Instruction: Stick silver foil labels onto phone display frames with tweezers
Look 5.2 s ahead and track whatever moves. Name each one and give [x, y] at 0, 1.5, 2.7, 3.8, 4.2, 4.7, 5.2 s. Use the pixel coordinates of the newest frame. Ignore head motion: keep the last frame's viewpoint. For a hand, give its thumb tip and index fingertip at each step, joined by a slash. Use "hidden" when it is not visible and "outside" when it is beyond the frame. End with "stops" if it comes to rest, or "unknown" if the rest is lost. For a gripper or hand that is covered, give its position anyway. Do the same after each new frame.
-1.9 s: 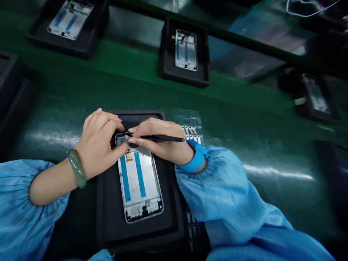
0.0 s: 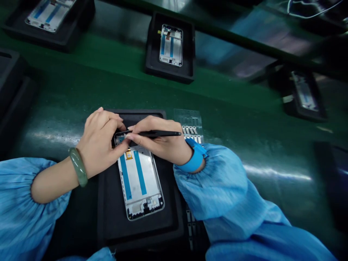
black tweezers: [153, 133] [153, 126] [152, 122] [158, 124] [157, 127] [158, 128] [156, 130]
right hand: [129, 139]/[132, 135] [128, 134]/[133, 129] [129, 130]/[133, 127] [132, 130]/[137, 128] [130, 133]/[136, 130] stops

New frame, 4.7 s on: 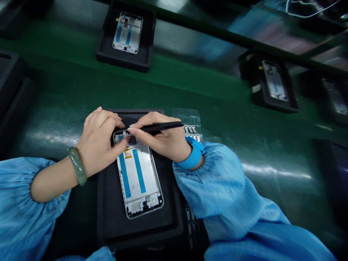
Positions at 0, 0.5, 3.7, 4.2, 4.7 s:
black tweezers: [157, 127] [155, 129] [160, 112] [157, 112] [154, 108]
black foam tray with phone display frame: [5, 10] hidden outside outside outside
left hand: [126, 136]/[124, 127] [126, 136]/[124, 128] outside unknown
right hand: [130, 130]/[135, 130] [129, 132]/[134, 131] [136, 115]/[138, 116] [135, 114]/[138, 115] [136, 113]/[137, 113]

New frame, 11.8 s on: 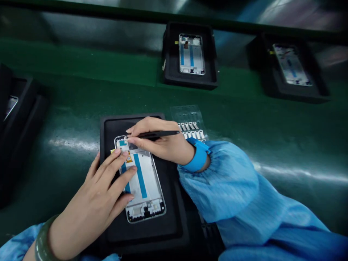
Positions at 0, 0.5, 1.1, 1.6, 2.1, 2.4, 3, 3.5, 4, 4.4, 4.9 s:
black tweezers: [153, 135] [154, 140] [161, 129] [157, 140] [156, 150] [155, 150] [146, 128] [151, 131] [145, 118] [151, 130] [151, 147]
left hand: [127, 190]/[136, 170] [130, 191]/[137, 170] [127, 192]/[138, 170] [129, 192]/[139, 172] [134, 193]/[139, 171] stops
right hand: [130, 142]/[132, 139] [131, 144]/[129, 144] [134, 139]/[137, 132] [133, 143]/[132, 142] [135, 149]/[129, 145] [135, 149]/[128, 145] [122, 136]/[126, 132] [127, 134]/[130, 134] [124, 126]/[127, 127] [127, 136]/[130, 134] [130, 144]/[129, 145]

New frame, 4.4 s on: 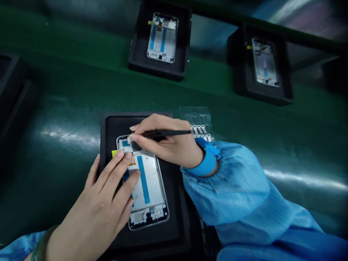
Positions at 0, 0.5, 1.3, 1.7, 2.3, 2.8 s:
black tweezers: [161, 133] [161, 153] [161, 141] [150, 131] [163, 123] [160, 133]
right hand: [133, 138]/[136, 135] [136, 147]/[134, 148] [132, 141]/[133, 139] [126, 135]/[128, 134] [135, 130]/[137, 127] [134, 134]/[136, 132]

